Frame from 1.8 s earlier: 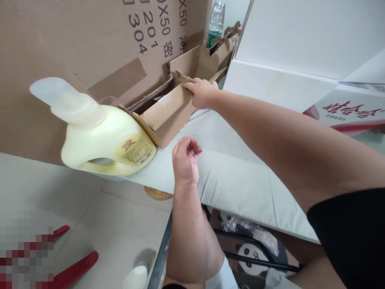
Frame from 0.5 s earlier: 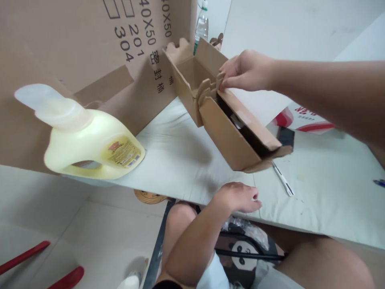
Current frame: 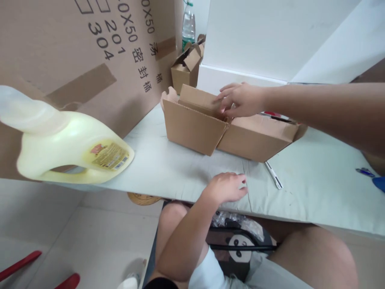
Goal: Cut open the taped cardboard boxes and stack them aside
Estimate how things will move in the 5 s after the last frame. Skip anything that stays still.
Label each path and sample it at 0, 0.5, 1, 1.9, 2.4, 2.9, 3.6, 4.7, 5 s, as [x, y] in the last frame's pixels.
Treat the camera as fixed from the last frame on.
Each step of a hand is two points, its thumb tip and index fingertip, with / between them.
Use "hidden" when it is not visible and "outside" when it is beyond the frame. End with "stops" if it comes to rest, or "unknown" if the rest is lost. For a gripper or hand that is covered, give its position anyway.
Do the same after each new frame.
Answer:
taped brown cardboard box: [259, 138] [264, 141] [275, 149] [275, 153] [275, 153] [270, 155] stops
white utility knife: [274, 175] [274, 175] [274, 175] hidden hidden hidden hidden [313, 145] [304, 152]
left hand: [246, 190]/[245, 187] [234, 179]/[235, 175] [240, 161]/[234, 169] [243, 151]/[248, 146] [240, 151]/[244, 151] [248, 154]/[240, 134] [244, 148]/[244, 143] stops
right hand: [225, 113]/[223, 116] [300, 135]/[292, 129] [301, 160]/[301, 164] [301, 169]/[289, 154] [313, 159]/[302, 158] [286, 163]/[303, 142] [296, 160]/[287, 153] [305, 157]/[298, 150] [303, 161]/[292, 153]

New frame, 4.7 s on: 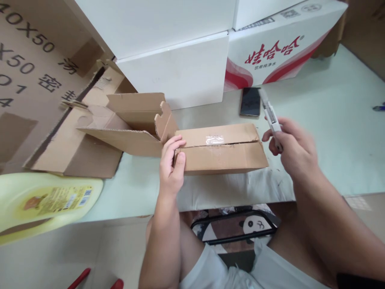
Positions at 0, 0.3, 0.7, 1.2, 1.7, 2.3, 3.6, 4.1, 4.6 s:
white utility knife: [271, 117] [251, 137] [241, 146] [241, 148] [241, 148] [241, 147] [240, 150] [255, 139] [259, 126]
right hand: [271, 133]/[262, 126] [261, 144]/[246, 137] [252, 152]/[240, 148] [251, 154]/[238, 150] [251, 153]/[239, 149] [250, 152]/[239, 148] [251, 156]/[237, 153] [257, 145]/[248, 135] [261, 141]/[256, 130]

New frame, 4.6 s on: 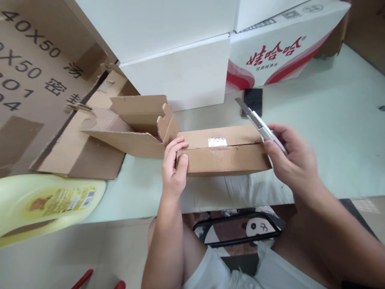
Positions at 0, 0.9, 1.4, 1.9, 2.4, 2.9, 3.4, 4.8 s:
white utility knife: [262, 127] [249, 147] [272, 138] [284, 139] [288, 133] [260, 126] [235, 127] [235, 127]
left hand: [186, 154]/[188, 146] [187, 154]/[189, 146] [186, 154]/[189, 146] [192, 160]/[185, 154] [183, 170]/[187, 168] [180, 166]/[191, 159] [178, 176]/[194, 163] [191, 159]/[171, 156]
right hand: [264, 142]/[258, 131] [255, 150]/[247, 147] [276, 141]/[269, 139] [285, 143]/[297, 137] [310, 134]/[327, 128] [266, 136]/[259, 137] [257, 139]/[254, 138] [268, 149]/[284, 142]

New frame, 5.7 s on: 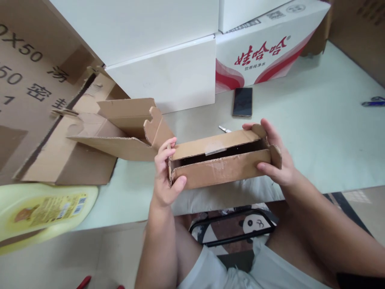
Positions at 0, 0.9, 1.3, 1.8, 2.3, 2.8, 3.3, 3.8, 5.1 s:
taped brown cardboard box: [221, 158] [219, 157] [224, 162] [220, 162] [219, 155] [219, 155] [217, 145] [220, 140] [214, 150]
white utility knife: [224, 129] [224, 129] [224, 129] hidden hidden hidden hidden hidden [241, 134]
left hand: [187, 179]/[174, 152] [177, 177]/[161, 154] [182, 185]/[181, 154] [181, 179]/[177, 149] [175, 208]/[194, 157] [185, 165]/[190, 161] [163, 164]/[167, 152] [196, 156]/[199, 155] [197, 169]/[201, 152]
right hand: [255, 167]/[260, 122] [267, 150]/[277, 113] [286, 161]/[272, 119] [285, 154]/[242, 146] [296, 171]/[245, 134] [263, 133]/[247, 125] [270, 129]/[245, 124] [257, 160]/[241, 145] [248, 141]/[244, 133]

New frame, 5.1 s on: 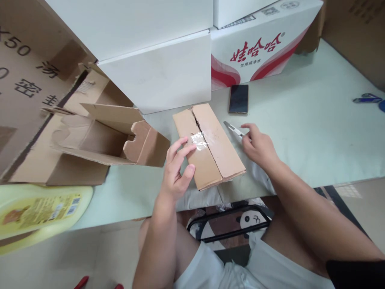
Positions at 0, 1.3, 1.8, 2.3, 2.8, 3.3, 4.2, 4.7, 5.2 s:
taped brown cardboard box: [209, 146] [212, 148] [215, 148] [215, 148] [213, 147] [214, 146] [213, 146] [215, 146] [208, 136]
white utility knife: [236, 131] [241, 154] [244, 155] [262, 165] [271, 167] [250, 158] [235, 153] [241, 151] [287, 114]
left hand: [192, 165]/[196, 148] [198, 165]/[204, 148] [202, 165]/[208, 149] [202, 165]/[208, 147] [218, 188]/[201, 146] [223, 190]/[204, 146] [224, 187]/[205, 145] [223, 187]/[205, 146] [187, 171]/[179, 145]
right hand: [244, 138]/[239, 129] [247, 158]/[238, 161] [249, 157]/[240, 161] [261, 161]/[252, 168] [281, 172]/[260, 168] [255, 158]/[249, 163] [244, 156]/[236, 156] [253, 150]/[243, 158] [287, 121]/[272, 113]

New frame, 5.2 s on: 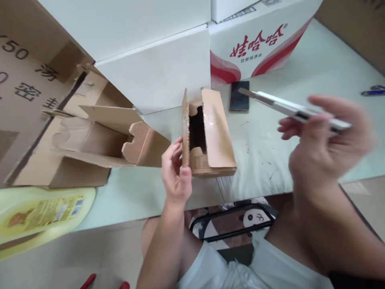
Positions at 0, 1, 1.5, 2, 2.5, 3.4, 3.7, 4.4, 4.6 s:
taped brown cardboard box: [208, 135] [217, 137] [223, 137] [218, 134] [222, 134] [217, 137] [221, 130] [225, 130] [221, 133]
white utility knife: [292, 110] [270, 119] [275, 116] stops
left hand: [186, 172]/[179, 145] [168, 147]/[169, 156] [193, 161]/[193, 161] [179, 158]/[174, 156] [180, 148]/[183, 151] [170, 146]/[172, 145] [176, 146]/[174, 150] [185, 147]/[178, 147] [185, 148]/[177, 147]
right hand: [291, 117]/[274, 109] [257, 127]/[262, 117] [248, 131]/[251, 112] [253, 128]/[257, 107] [257, 126]/[265, 103] [241, 151]/[241, 116] [248, 130]/[255, 113] [256, 136]/[261, 108] [253, 132]/[263, 108]

